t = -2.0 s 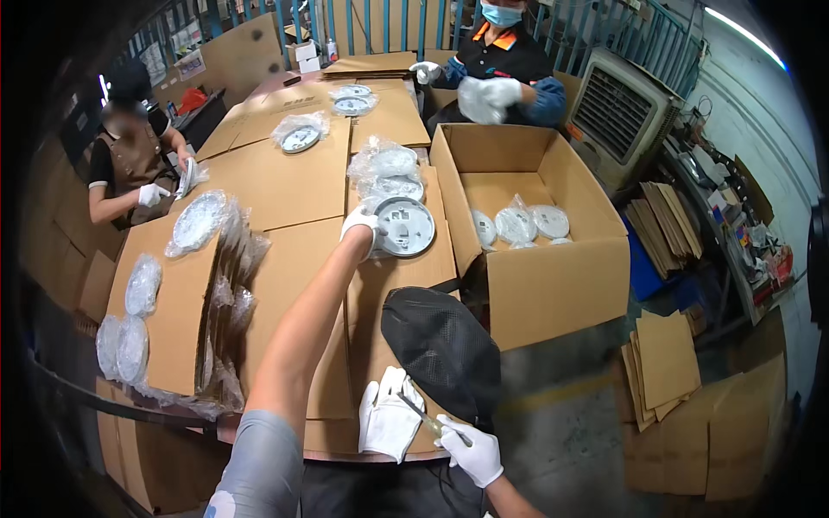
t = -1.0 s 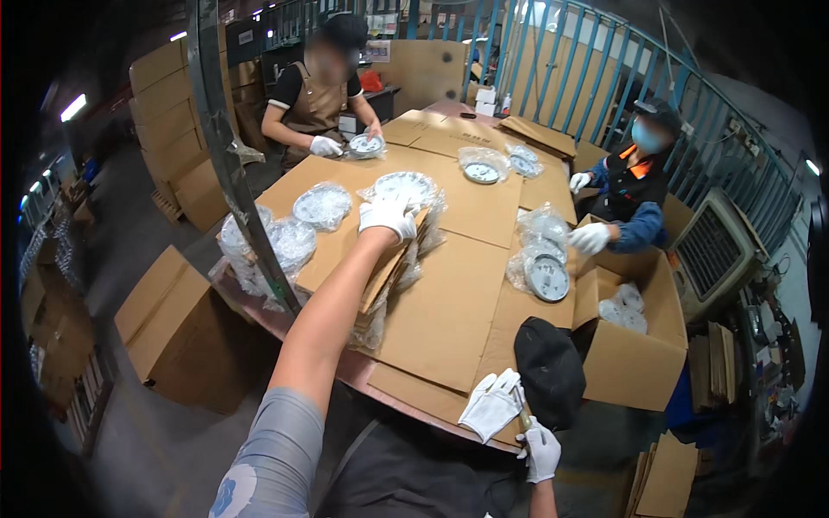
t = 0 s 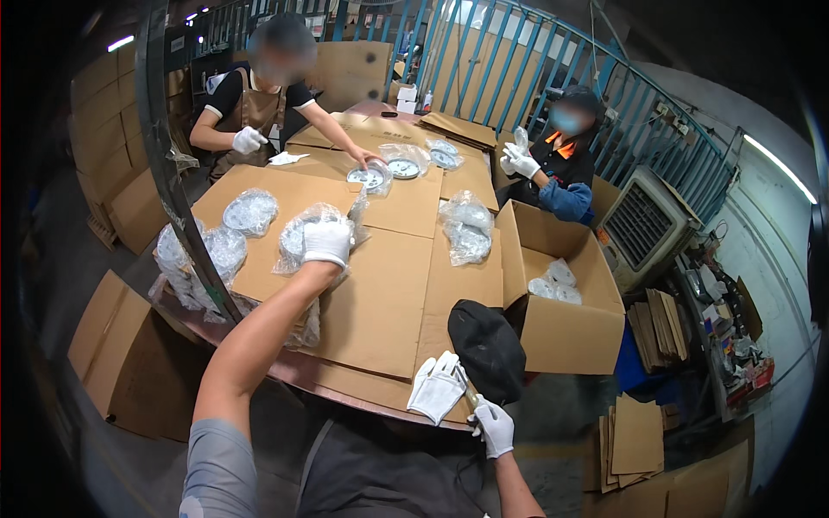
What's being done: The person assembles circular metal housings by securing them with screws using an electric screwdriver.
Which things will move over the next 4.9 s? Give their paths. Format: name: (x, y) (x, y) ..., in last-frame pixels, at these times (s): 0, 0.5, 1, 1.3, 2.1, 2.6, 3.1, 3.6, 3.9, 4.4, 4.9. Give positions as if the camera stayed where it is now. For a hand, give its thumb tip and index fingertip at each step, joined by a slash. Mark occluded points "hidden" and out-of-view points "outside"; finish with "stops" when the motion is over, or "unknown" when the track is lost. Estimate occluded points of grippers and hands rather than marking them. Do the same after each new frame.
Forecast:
metal hand file with olive handle: (471, 394) (489, 393) (482, 377) (493, 376) (488, 394) (480, 403) (460, 409) (457, 410) (456, 414) (456, 408) (450, 420)
round metal housing in bubble wrap: (315, 236) (436, 359) (427, 395) (427, 408) (427, 399) (409, 390) stops
left hand: (343, 238)/(341, 236) (412, 403)/(412, 399) (394, 399)/(378, 371) (398, 398)/(402, 382) (405, 402)/(397, 374) (380, 378)/(380, 360) (381, 368)/(390, 358) (388, 366)/(396, 361) (385, 365)/(393, 359) (390, 361)/(398, 353) (378, 362)/(387, 356)
right hand: (480, 406)/(478, 398) (496, 372)/(472, 366) (459, 389)/(464, 393) (467, 390)/(464, 389) (480, 402)/(467, 397) (470, 414)/(484, 390) (472, 418)/(472, 409) (471, 418)/(473, 416) (467, 424)/(465, 414) (470, 416)/(471, 416) (458, 429)/(459, 418)

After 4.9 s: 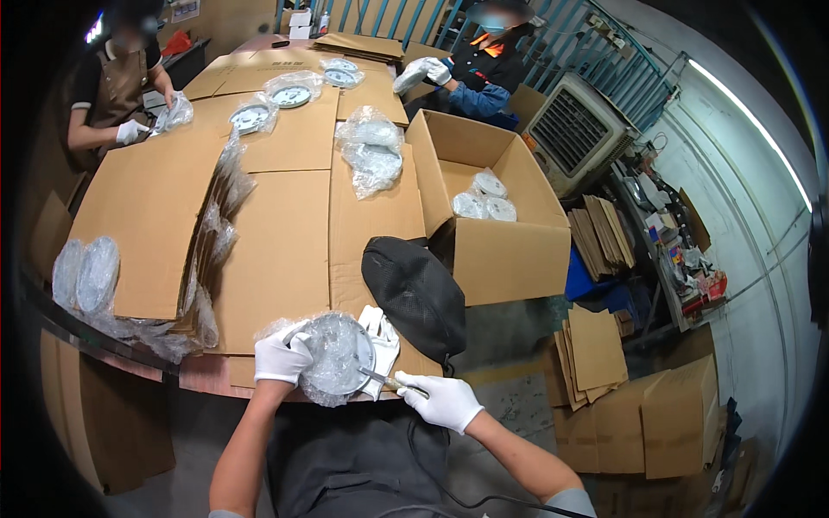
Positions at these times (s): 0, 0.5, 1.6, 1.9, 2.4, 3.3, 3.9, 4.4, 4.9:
metal hand file with olive handle: (392, 383) (406, 326) (389, 377) (386, 380) (387, 378) (396, 388) (387, 363) stops
round metal housing in bubble wrap: (334, 355) (352, 359) (338, 354) (332, 355) (333, 351) stops
left hand: (294, 336)/(303, 325) (302, 339)/(310, 333) (295, 349)/(295, 330) (290, 346)/(296, 328) (293, 343)/(297, 323) (300, 351)/(286, 327) (301, 328)/(309, 316) (294, 323)/(304, 318) (303, 317)/(312, 311)
right hand: (403, 393)/(402, 378) (384, 348)/(392, 345) (405, 383)/(408, 378) (404, 388)/(398, 376) (406, 384)/(406, 377) (410, 398)/(408, 380) (400, 368)/(408, 368) (403, 381)/(398, 368) (402, 373)/(405, 370)

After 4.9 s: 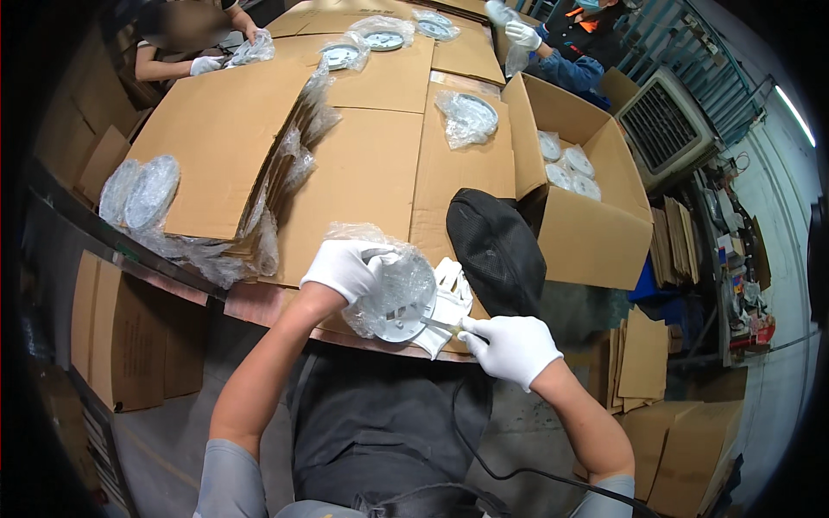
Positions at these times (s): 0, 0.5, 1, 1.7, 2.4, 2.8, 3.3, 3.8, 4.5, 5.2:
metal hand file with olive handle: (453, 329) (447, 339) (442, 346) (449, 331) (444, 344) (449, 341) (446, 343) (437, 351) (455, 335) (458, 347)
left hand: (376, 258)/(386, 254) (371, 257)/(378, 256) (354, 291)/(347, 265) (385, 259)/(384, 261) (359, 265)/(365, 263) (350, 280)/(360, 258) (361, 278)/(371, 263) (357, 311)/(344, 286) (368, 271)/(377, 263) (359, 273)/(366, 258)
right hand: (470, 336)/(472, 333) (460, 352)/(460, 338) (457, 358)/(459, 340) (466, 339)/(470, 338) (457, 353)/(458, 341) (466, 349)/(466, 334) (460, 350)/(461, 346) (449, 364)/(451, 350) (472, 343)/(475, 338) (468, 360)/(472, 336)

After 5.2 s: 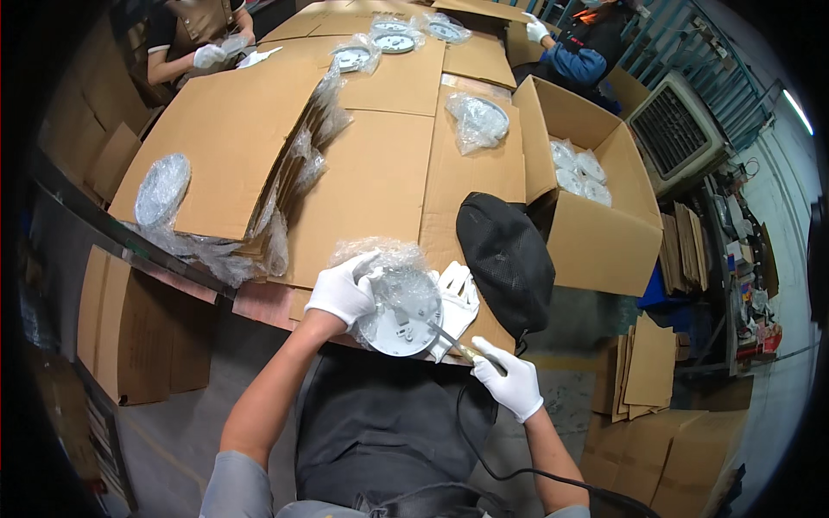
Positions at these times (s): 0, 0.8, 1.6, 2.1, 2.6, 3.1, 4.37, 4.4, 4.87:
metal hand file with olive handle: (464, 351) (507, 315) (503, 311) (526, 365) (533, 364) (540, 363) (447, 298) (454, 299) (495, 310)
round metal housing in bubble wrap: (400, 311) (423, 304) (433, 212) (456, 141) (472, 135) stops
round metal housing in bubble wrap: (162, 190) (162, 190) (162, 190) (162, 190) (162, 190) (162, 190) (381, 324) (388, 325) (412, 350)
left hand: (367, 275)/(374, 261) (380, 266)/(387, 256) (399, 200)/(400, 180) (444, 135)/(424, 119) (465, 133)/(465, 132) (279, 153)/(271, 143) (380, 385)/(403, 382) (383, 388)/(404, 385) (383, 342)/(379, 301)
right hand: (473, 364)/(477, 340) (471, 329)/(476, 323) (476, 324)/(476, 315) (501, 367)/(501, 360) (508, 364)/(510, 358) (514, 366)/(520, 355) (427, 320)/(424, 306) (430, 320)/(428, 307) (462, 330)/(465, 334)

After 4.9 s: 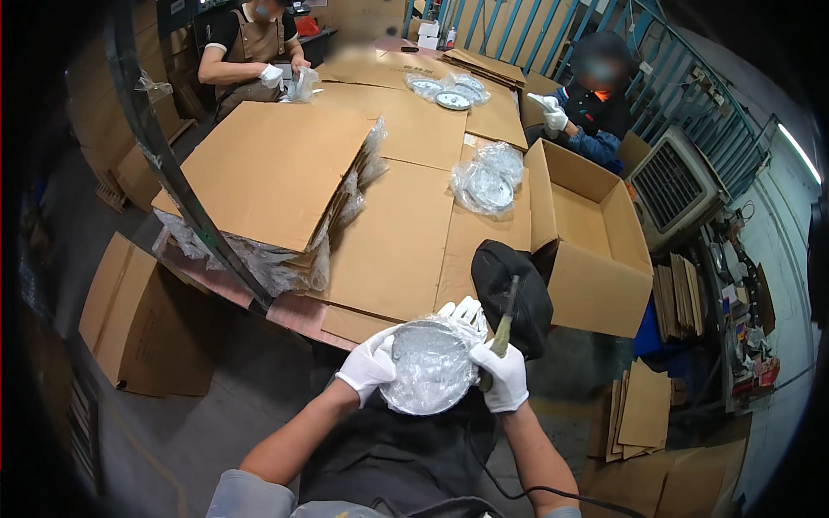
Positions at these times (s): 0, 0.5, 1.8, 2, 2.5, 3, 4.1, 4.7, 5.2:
metal hand file with olive handle: (503, 333) hidden (491, 348) (486, 348) (482, 359) (483, 364) (473, 355) stops
round metal housing in bubble wrap: (427, 368) (437, 386) (433, 331) (437, 337) (428, 337) (418, 337) (424, 333) stops
left hand: (401, 360)/(400, 326) (422, 388)/(412, 327) (419, 348)/(402, 335) (424, 355)/(408, 339) (402, 343)/(397, 318) (403, 309)/(413, 292) (419, 297)/(429, 292) (397, 307)/(406, 289) (408, 308)/(419, 291)
right hand: (474, 349)/(476, 353) (442, 345)/(421, 339) (467, 362)/(468, 349) (459, 358)/(462, 351) (460, 371)/(458, 366) (493, 379)/(492, 359) (487, 364)/(489, 361) (484, 374)/(487, 356) (483, 369)/(488, 366)

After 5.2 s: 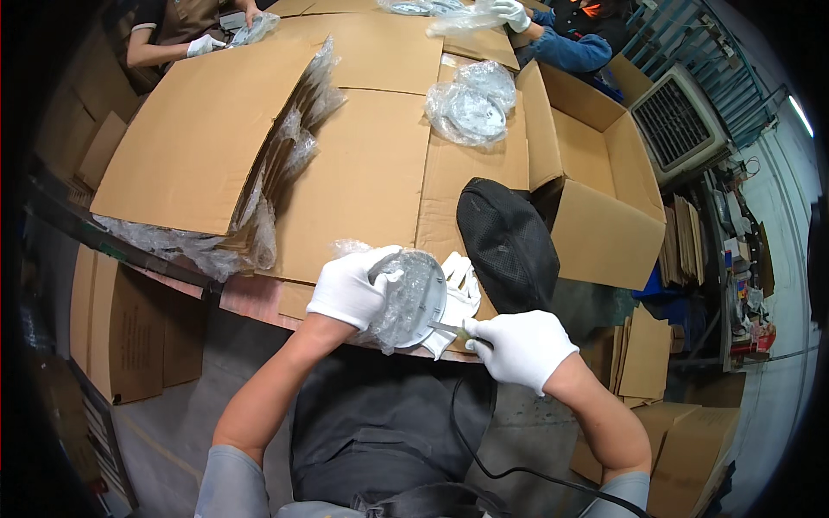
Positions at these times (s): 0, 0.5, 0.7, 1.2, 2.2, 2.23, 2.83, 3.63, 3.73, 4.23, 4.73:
metal hand file with olive handle: (460, 332) (457, 344) (450, 348) (472, 338) (463, 340) (463, 341) (457, 349) (451, 351) (457, 355) (465, 339) (460, 342)
left hand: (381, 273)/(392, 250) (364, 270)/(371, 250) (366, 307)/(350, 276) (387, 265)/(396, 256) (389, 257)/(388, 255) (379, 262)/(377, 256) (351, 294)/(351, 267) (370, 307)/(351, 278) (368, 296)/(356, 272) (373, 267)/(377, 255) (385, 265)/(392, 258)
right hand: (477, 345)/(483, 340) (468, 361)/(473, 342) (459, 363)/(465, 344) (488, 350)/(486, 332) (472, 355)/(473, 338) (470, 354)/(471, 338) (477, 361)/(475, 345) (464, 365)/(464, 347) (471, 367)/(472, 347) (483, 350)/(484, 341) (478, 350)/(482, 348)

